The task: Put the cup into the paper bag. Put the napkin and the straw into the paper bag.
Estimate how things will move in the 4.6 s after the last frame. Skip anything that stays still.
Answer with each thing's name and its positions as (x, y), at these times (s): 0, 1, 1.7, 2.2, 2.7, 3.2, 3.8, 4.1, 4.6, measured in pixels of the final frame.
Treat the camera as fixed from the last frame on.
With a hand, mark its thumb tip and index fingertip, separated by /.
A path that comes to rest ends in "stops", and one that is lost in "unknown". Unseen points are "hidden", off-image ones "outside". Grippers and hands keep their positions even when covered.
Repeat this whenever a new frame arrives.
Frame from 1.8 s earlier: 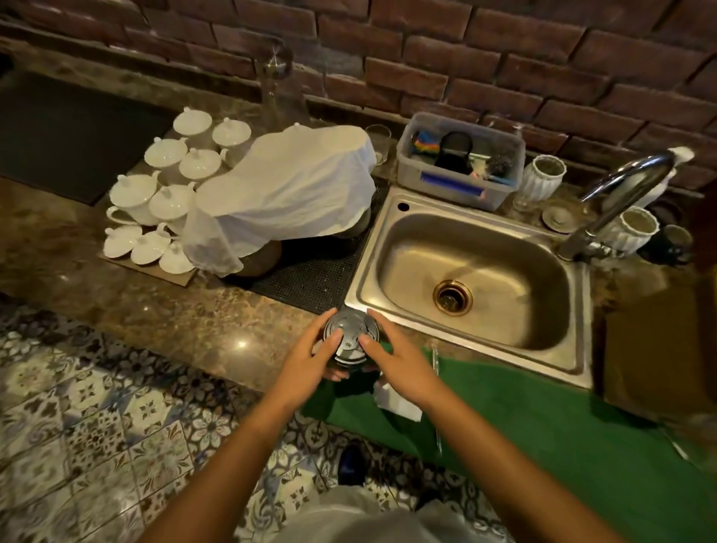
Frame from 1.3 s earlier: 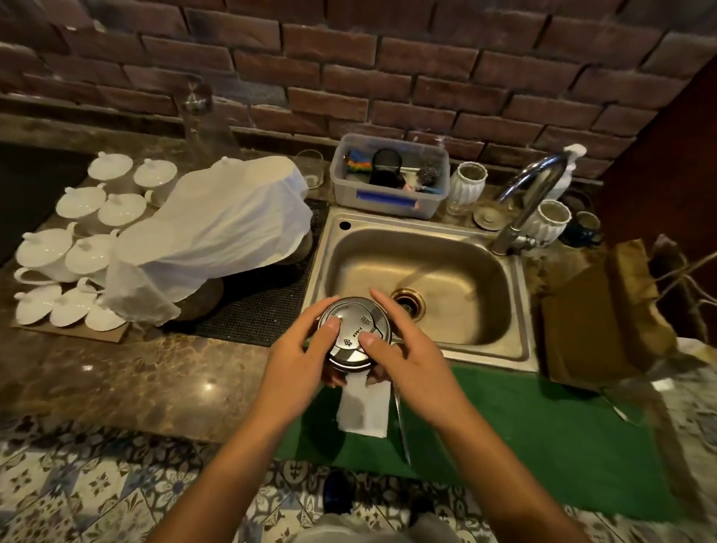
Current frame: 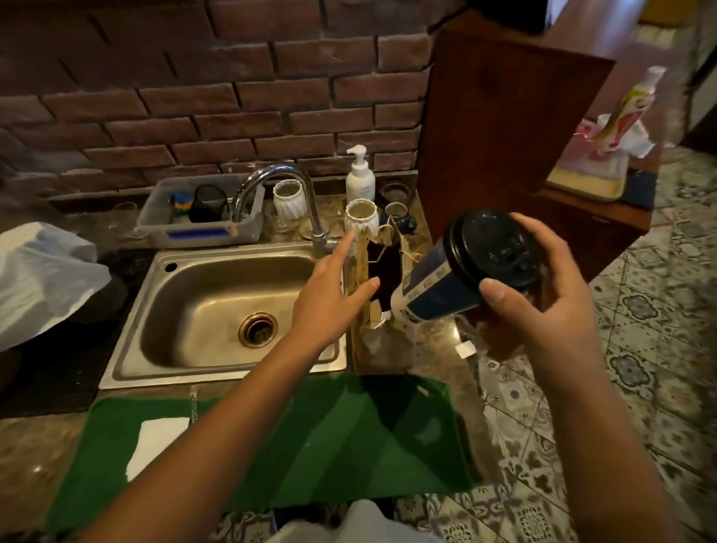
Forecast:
blue paper cup with black lid: (468, 269) (411, 263) (381, 302) (349, 307) stops
wrapped straw: (193, 406) (193, 406) (193, 406) (193, 406) (193, 406) (193, 406) (193, 406) (187, 439) (197, 428)
brown paper bag: (383, 300) (375, 325) (378, 331) (372, 332) (356, 330) stops
left hand: (378, 278)/(352, 226) (346, 292)/(328, 248) (354, 316)/(339, 271) (348, 313)/(328, 268) (284, 336)/(265, 290) (132, 424)/(108, 388) (149, 435)/(141, 396) (146, 435)/(148, 400) (155, 438)/(162, 406)
right hand: (484, 292)/(516, 216) (400, 280)/(432, 228) (384, 319)/(403, 281) (369, 305)/(389, 264) (266, 311)/(271, 265) (169, 413)/(190, 393) (181, 436)/(201, 427) (188, 437)/(200, 436) (201, 427)/(200, 432)

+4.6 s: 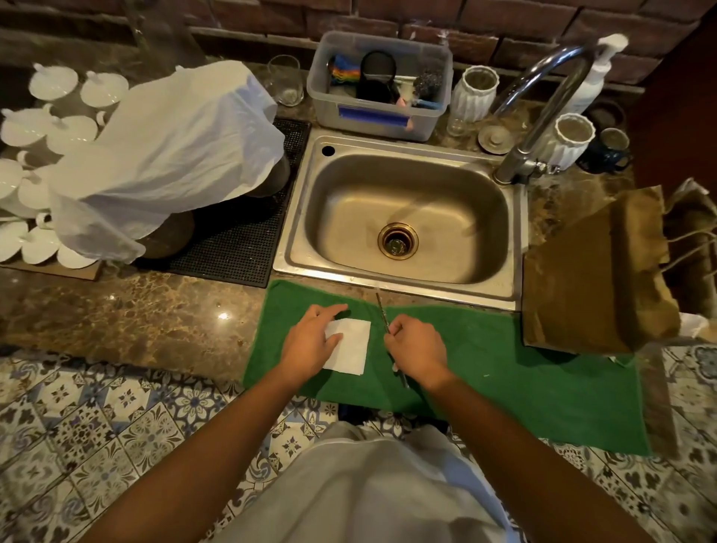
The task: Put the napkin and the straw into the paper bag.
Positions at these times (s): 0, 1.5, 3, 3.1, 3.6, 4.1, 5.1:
white napkin: (347, 346) outside (704, 303) (701, 302) (660, 317) (669, 332) (685, 339)
brown paper bag: (616, 277) (616, 277) (620, 305) (618, 306) (614, 300) stops
left hand: (339, 333)/(343, 304) outside/(714, 182) (621, 283)/(615, 219) (622, 285)/(619, 221) (614, 287)/(603, 220) (602, 287)/(585, 222) (609, 288)/(593, 222)
right hand: (390, 336)/(390, 340) outside (713, 285)/(690, 271) (716, 282)/(698, 275) (655, 293)/(629, 290) (662, 277)/(630, 265) (682, 250)/(671, 248)

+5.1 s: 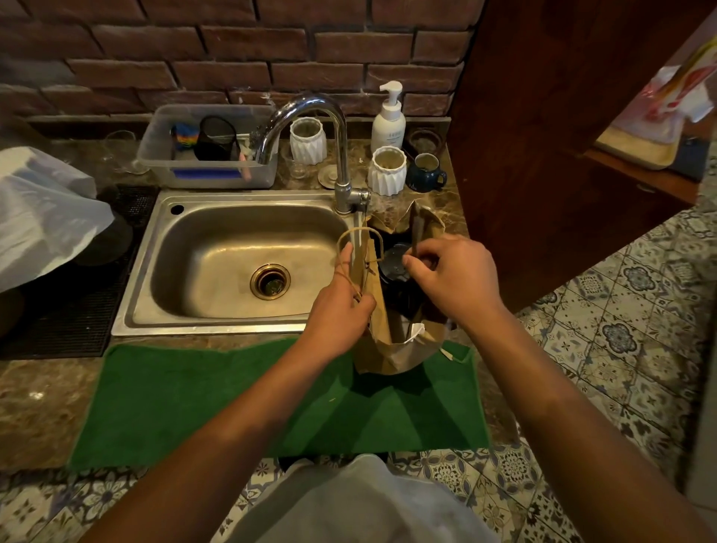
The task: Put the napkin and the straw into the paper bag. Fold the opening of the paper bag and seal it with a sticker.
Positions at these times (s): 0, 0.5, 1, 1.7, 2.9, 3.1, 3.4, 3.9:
brown paper bag: (400, 302) (397, 303) (397, 308) (407, 304) (398, 312) (397, 317) (403, 319) (404, 320)
left hand: (369, 295)/(345, 239) (370, 291)/(348, 234) (374, 293)/(378, 251) (412, 300)/(403, 262) (368, 282)/(381, 268) (367, 281)/(378, 266) (359, 256)/(369, 256) (363, 281)/(366, 277)
right hand: (406, 252)/(408, 251) (419, 239)/(422, 227) (429, 259)/(439, 272) (424, 277)/(419, 284) (451, 285)/(451, 246) (451, 289)/(444, 276) (462, 290)/(456, 278) (460, 288)/(456, 271)

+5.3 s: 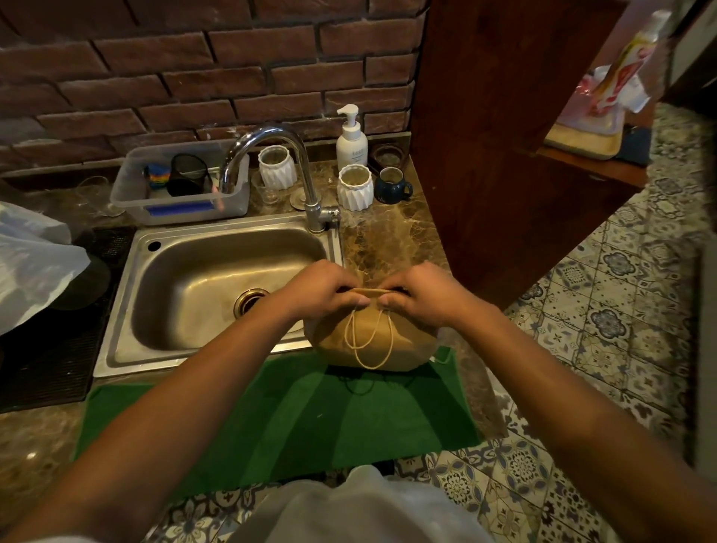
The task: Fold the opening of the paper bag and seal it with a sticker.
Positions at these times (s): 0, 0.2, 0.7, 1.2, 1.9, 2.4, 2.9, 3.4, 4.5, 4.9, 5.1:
brown paper bag: (371, 330) (369, 328) (372, 331) (375, 329) (381, 325) (384, 323) (379, 316) (375, 318) (375, 319) (380, 312) (379, 311)
white square sticker: (467, 315) (467, 315) (467, 315) (467, 315) (467, 315) (467, 315) (467, 315) (467, 314) (378, 290) stops
left hand: (371, 301)/(358, 303) (363, 297)/(351, 300) (370, 296)/(362, 299) (351, 295)/(345, 297) (346, 305)/(348, 300) (375, 296)/(372, 298) (365, 287)/(358, 295) (359, 293)/(354, 300) (358, 298)/(357, 306) stops
right hand: (377, 299)/(373, 295) (401, 300)/(398, 296) (375, 292)/(381, 299) (385, 289)/(391, 288) (436, 282)/(435, 281) (435, 277)/(429, 274) (482, 298)/(487, 300) (472, 309)/(473, 317) (380, 290)/(378, 294) stops

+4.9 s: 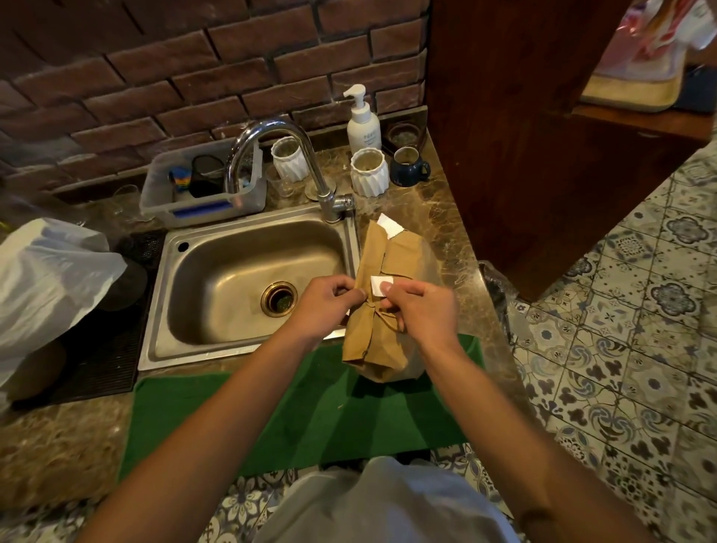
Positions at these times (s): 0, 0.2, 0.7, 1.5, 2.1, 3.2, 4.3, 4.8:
brown paper bag: (389, 305) (388, 304) (386, 303) (388, 307) (383, 302) (404, 341) stops
white square sticker: (382, 286) (380, 287) (373, 292) (370, 296) (368, 289) (394, 301) (400, 312) (400, 307)
left hand: (363, 292)/(366, 296) (365, 293)/(369, 298) (369, 296)/(368, 303) (365, 283)/(368, 301) (366, 283)/(362, 288) (389, 306)/(373, 310) (381, 302)/(373, 303) (376, 300)/(369, 301)
right hand: (387, 283)/(389, 286) (384, 284)/(385, 287) (375, 287)/(377, 293) (370, 282)/(392, 313) (372, 283)/(383, 217) (391, 311)/(400, 306) (393, 313)/(405, 312) (394, 309)/(399, 306)

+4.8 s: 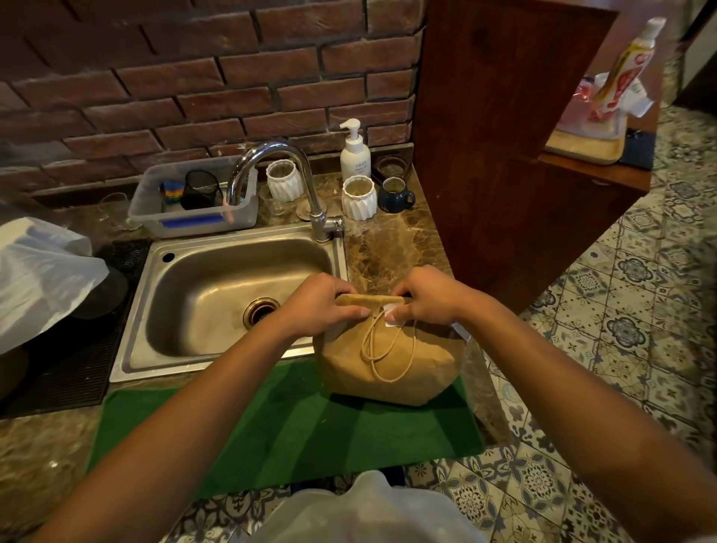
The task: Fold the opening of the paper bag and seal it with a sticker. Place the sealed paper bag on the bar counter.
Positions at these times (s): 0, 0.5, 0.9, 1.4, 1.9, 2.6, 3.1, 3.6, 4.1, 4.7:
brown paper bag: (389, 349) (382, 347) (378, 345) (401, 344) (511, 479) hidden hidden hidden hidden hidden
white square sticker: (393, 316) (385, 313) (378, 310) (403, 306) (554, 431) hidden hidden hidden hidden hidden
left hand: (369, 311)/(362, 311) (360, 310)/(354, 312) (343, 311)/(335, 316) (350, 303)/(352, 301) (469, 356)/(491, 357) unknown
right hand: (385, 320)/(390, 318) (395, 323)/(404, 316) (426, 309)/(427, 309) (465, 302)/(463, 305) (703, 511)/(680, 502) unknown

